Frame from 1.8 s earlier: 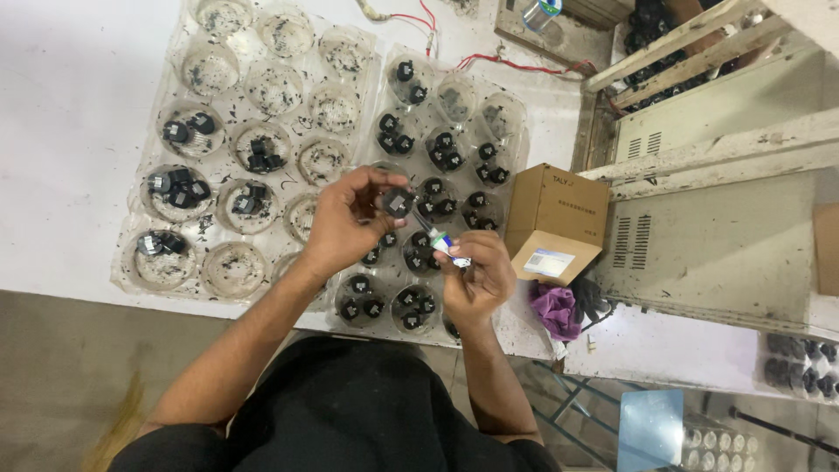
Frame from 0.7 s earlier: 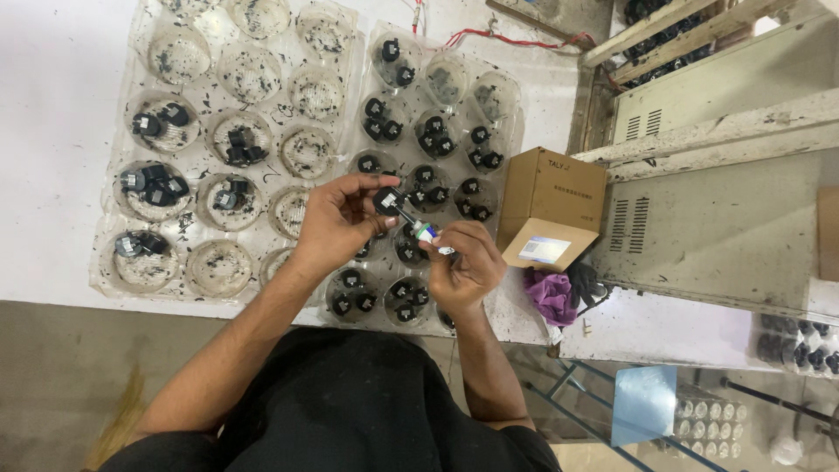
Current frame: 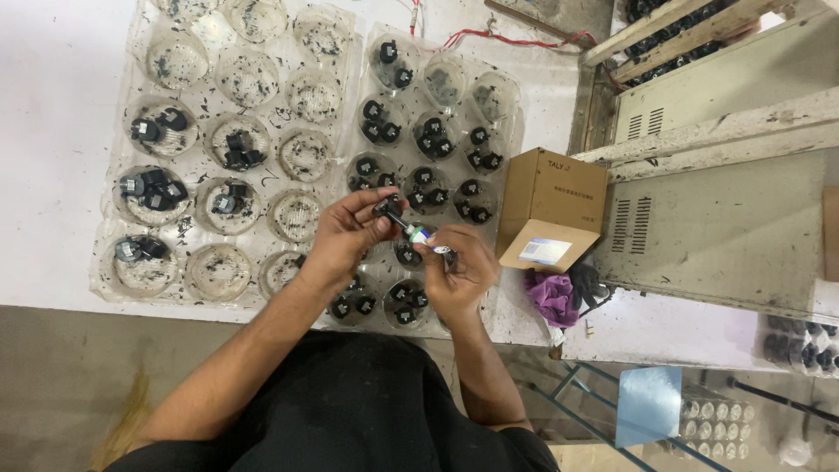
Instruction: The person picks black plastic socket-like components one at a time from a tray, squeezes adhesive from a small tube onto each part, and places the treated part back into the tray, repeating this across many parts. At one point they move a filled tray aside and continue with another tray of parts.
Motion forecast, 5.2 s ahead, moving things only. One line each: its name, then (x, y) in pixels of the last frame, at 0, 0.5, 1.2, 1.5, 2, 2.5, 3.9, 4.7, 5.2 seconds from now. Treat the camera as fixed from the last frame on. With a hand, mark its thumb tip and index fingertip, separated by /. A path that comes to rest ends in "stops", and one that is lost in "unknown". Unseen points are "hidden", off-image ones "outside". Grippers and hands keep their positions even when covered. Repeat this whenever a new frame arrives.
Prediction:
small adhesive tube: (419, 236) (439, 255) (438, 265) (443, 257) (503, 269) (514, 262) (421, 262) (429, 282) (408, 284)
black plastic socket component: (388, 207) (400, 238) (399, 246) (403, 240) (375, 95) (377, 73) (385, 74) stops
black plastic socket component: hidden (307, 264) (307, 264) (307, 264) hidden hidden hidden (329, 233) (366, 247)
left hand: (388, 221)/(392, 193) (388, 245)/(407, 226) (387, 250)/(411, 235) (393, 240)/(410, 223) (395, 92)/(377, 67) (390, 81)/(366, 69) (310, 253)/(306, 245) (337, 243)/(318, 215) (372, 263)/(366, 229)
right hand: (424, 242)/(436, 238) (435, 257)/(454, 261) (436, 262)/(452, 269) (447, 261)/(463, 261) (498, 271)/(514, 271) (509, 265)/(526, 265) (419, 269)/(434, 264) (423, 284)/(442, 290) (405, 292)/(424, 298)

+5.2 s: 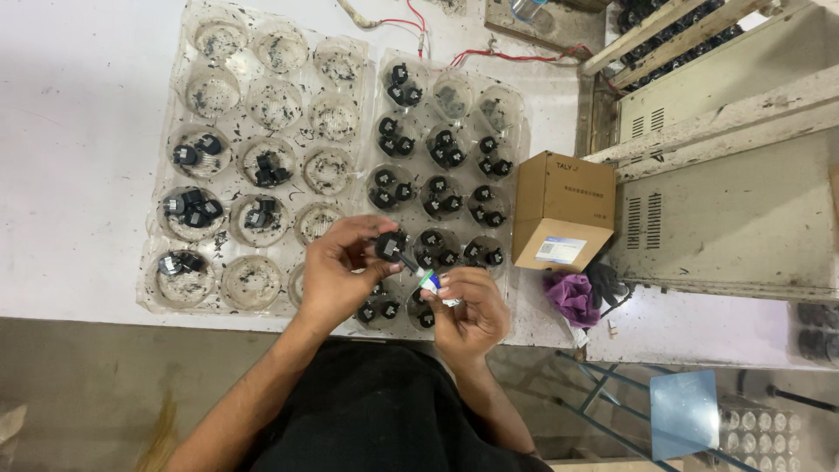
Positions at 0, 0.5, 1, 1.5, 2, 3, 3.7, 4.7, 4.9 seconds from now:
small adhesive tube: (430, 281) (430, 281) (430, 281) (431, 279) (447, 269) (447, 271) (540, 274) (545, 261) (543, 260)
black plastic socket component: (389, 246) (389, 250) (388, 252) (391, 248) (403, 255) (411, 255) (496, 133) (531, 221) (523, 220)
left hand: (393, 265)/(387, 233) (385, 270)/(391, 235) (389, 273)/(393, 234) (394, 270)/(396, 231) (402, 269)/(411, 243) (407, 259)/(425, 245) (493, 152)/(497, 123) (526, 244)/(519, 209) (517, 242)/(512, 210)
right hand: (427, 289)/(446, 291) (427, 288)/(445, 289) (431, 288)/(443, 289) (436, 284)/(445, 285) (444, 274)/(459, 275) (454, 277)/(464, 275) (536, 278)/(554, 279) (544, 271)/(558, 272) (537, 268)/(552, 270)

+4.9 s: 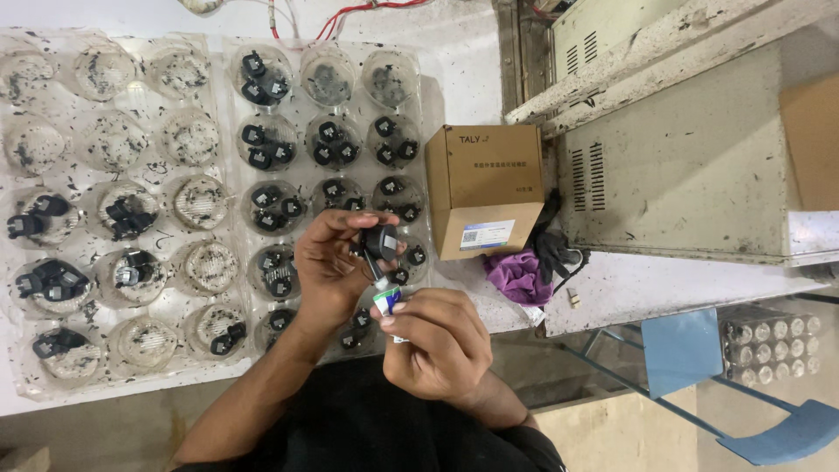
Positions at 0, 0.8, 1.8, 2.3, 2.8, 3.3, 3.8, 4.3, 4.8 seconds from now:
small adhesive tube: (388, 300) (443, 284) (428, 276) (366, 304) (349, 316) (312, 377) (320, 363) (329, 367) (337, 364)
black plastic socket component: (380, 241) (313, 119) (313, 93) stops
black plastic socket component: (220, 345) (220, 345) (220, 345) (219, 345) (215, 314) (250, 326) (265, 331) (275, 329) (284, 330)
left hand: (390, 260)/(372, 226) (330, 124)/(312, 101) (169, 205)/(156, 194) (239, 336)/(215, 326) (240, 313)/(231, 288) (271, 338)/(250, 303) (277, 345)/(266, 306) (288, 344)/(276, 308) (301, 345)/(292, 300)
right hand: (390, 306)/(391, 318) (434, 288)/(451, 291) (419, 281)/(440, 274) (362, 311)/(377, 298) (343, 320)/(357, 319) (304, 373)/(325, 379) (323, 359)/(326, 369) (336, 364)/(335, 374) (334, 363)/(348, 368)

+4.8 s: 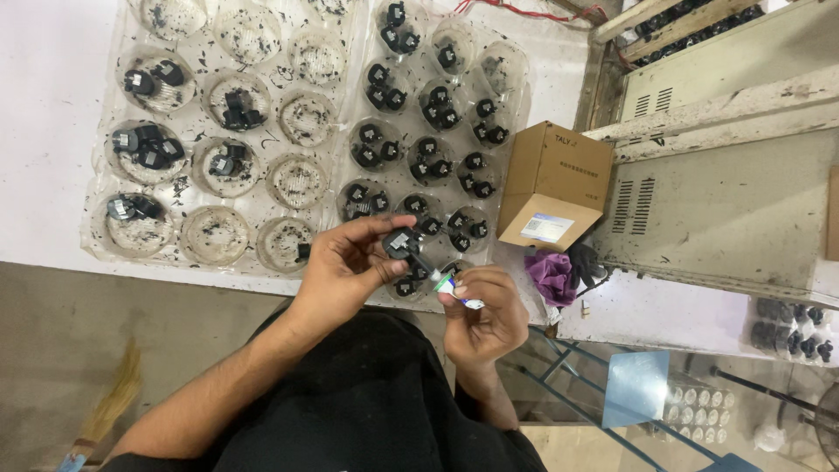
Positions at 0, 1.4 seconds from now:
small adhesive tube: (447, 285) (459, 301)
black plastic socket component: (400, 244) (423, 277)
left hand: (404, 264)/(409, 222) (413, 284)/(441, 267)
right hand: (440, 285)/(461, 289) (440, 304)/(468, 310)

